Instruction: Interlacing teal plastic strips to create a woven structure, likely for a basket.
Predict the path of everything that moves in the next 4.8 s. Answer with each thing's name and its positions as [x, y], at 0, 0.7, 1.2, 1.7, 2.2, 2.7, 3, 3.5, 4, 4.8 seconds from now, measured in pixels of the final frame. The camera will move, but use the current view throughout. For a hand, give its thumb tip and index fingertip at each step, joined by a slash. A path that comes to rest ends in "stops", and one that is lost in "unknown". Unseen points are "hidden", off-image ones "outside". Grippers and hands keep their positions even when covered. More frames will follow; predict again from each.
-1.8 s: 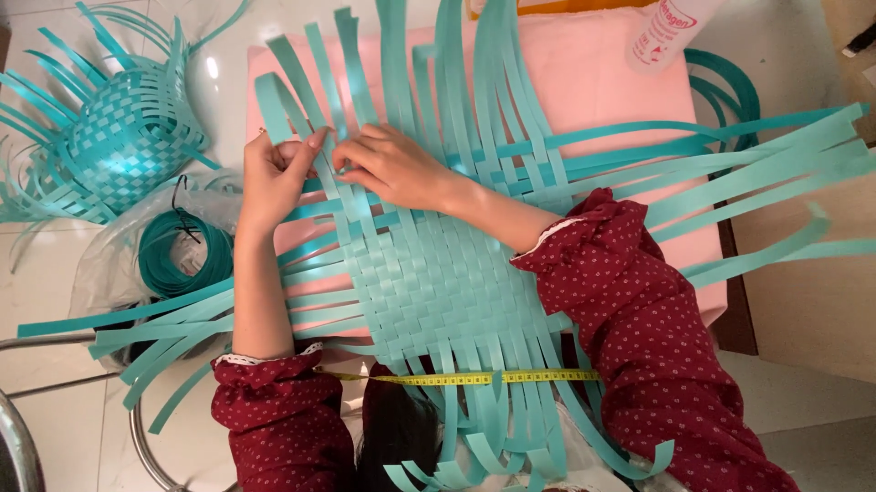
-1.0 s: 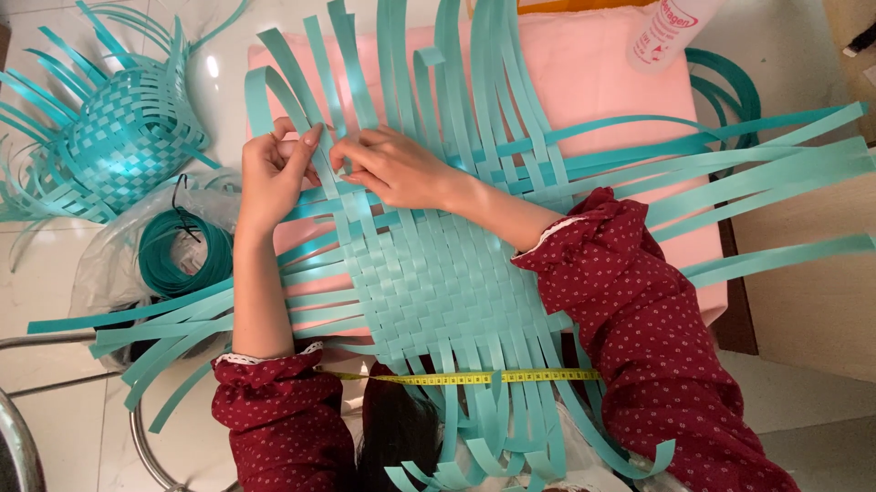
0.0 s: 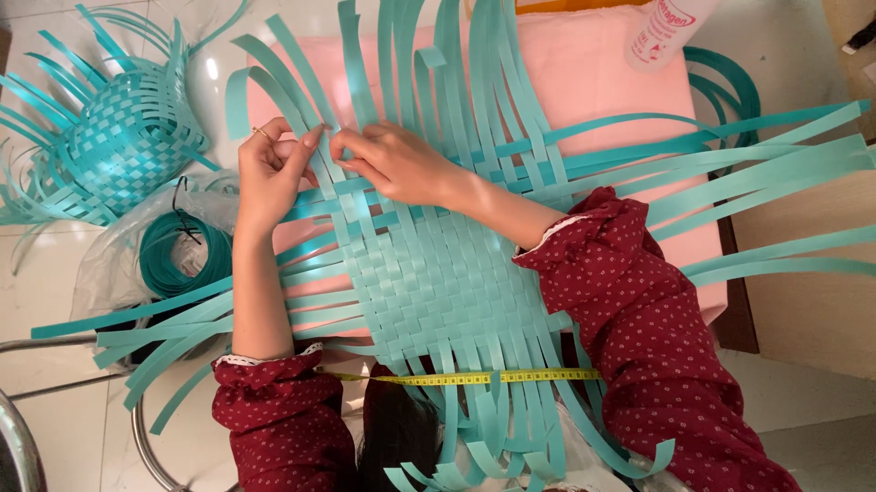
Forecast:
left hand: [311, 136]/[312, 133] [323, 154]/[312, 147] [322, 168]/[311, 163] [321, 165]/[309, 170] [324, 163]/[310, 168] [343, 180]/[332, 162] [339, 190]/[333, 163] [338, 180]/[327, 158] [337, 175]/[329, 156] [336, 176]/[342, 150]
right hand: [349, 163]/[338, 159] [348, 149]/[335, 130] [375, 194]/[354, 194] [362, 206]/[365, 204] [350, 171]/[335, 163] [345, 145]/[322, 115] [343, 142]/[321, 115] [348, 171]/[354, 169] [348, 211]/[364, 210] [269, 68]/[306, 78]

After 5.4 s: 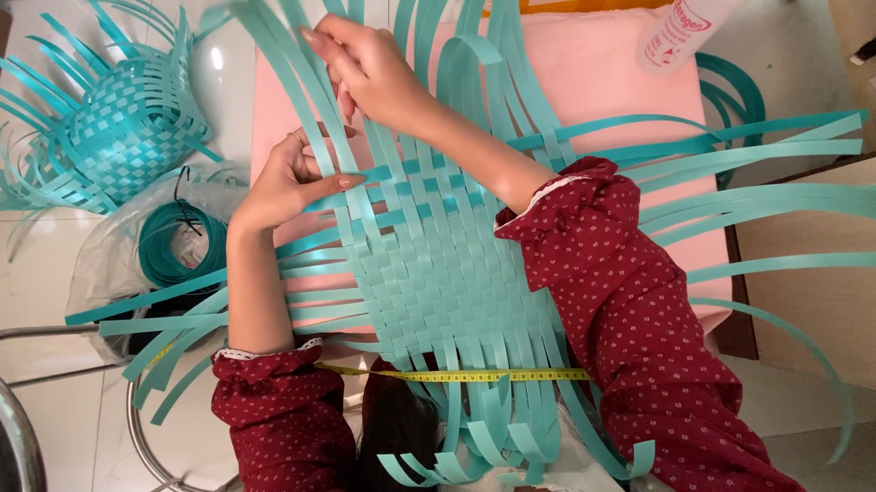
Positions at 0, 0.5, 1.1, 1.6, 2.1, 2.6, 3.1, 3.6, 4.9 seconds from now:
left hand: [352, 181]/[355, 136] [352, 181]/[354, 154] [350, 187]/[346, 140] [352, 185]/[342, 130] [352, 185]/[326, 103] [349, 190]/[322, 119] [350, 186]/[331, 182] [342, 181]/[310, 187] [348, 181]/[356, 173]
right hand: [309, 43]/[328, 72] [289, 109]/[344, 95] [327, 70]/[361, 86] [327, 90]/[349, 91] [349, 142]/[336, 103] [349, 149]/[328, 122] [333, 123]/[316, 84] [359, 191]/[348, 200] [390, 263]/[375, 261]

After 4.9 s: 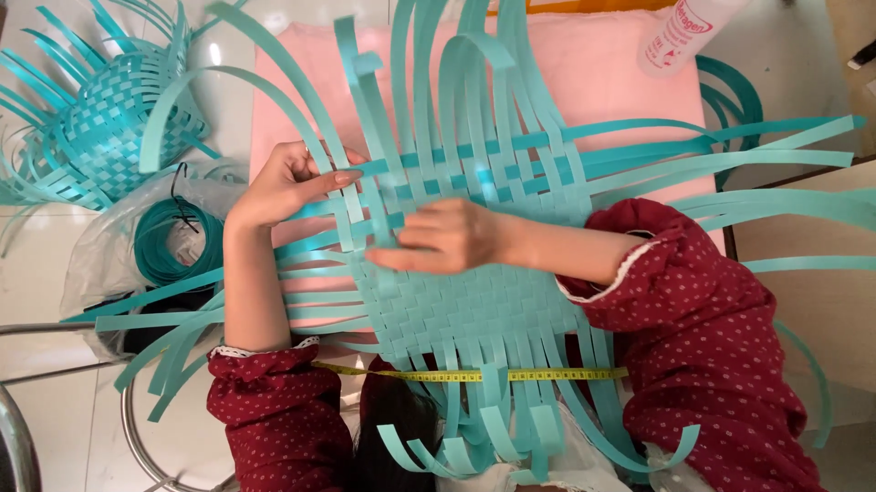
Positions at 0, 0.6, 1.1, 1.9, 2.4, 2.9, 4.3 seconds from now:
left hand: [350, 178]/[358, 170] [349, 179]/[361, 161] [351, 181]/[361, 160] [354, 178]/[362, 156] [358, 184]/[360, 186] [356, 182]/[362, 140] [349, 168]/[347, 122]
right hand: [391, 260]/[377, 258] [422, 280]/[397, 275] [416, 284]/[391, 275] [402, 278]/[395, 279] [393, 280]/[401, 278] [397, 274]/[399, 270] [357, 191]/[371, 182]

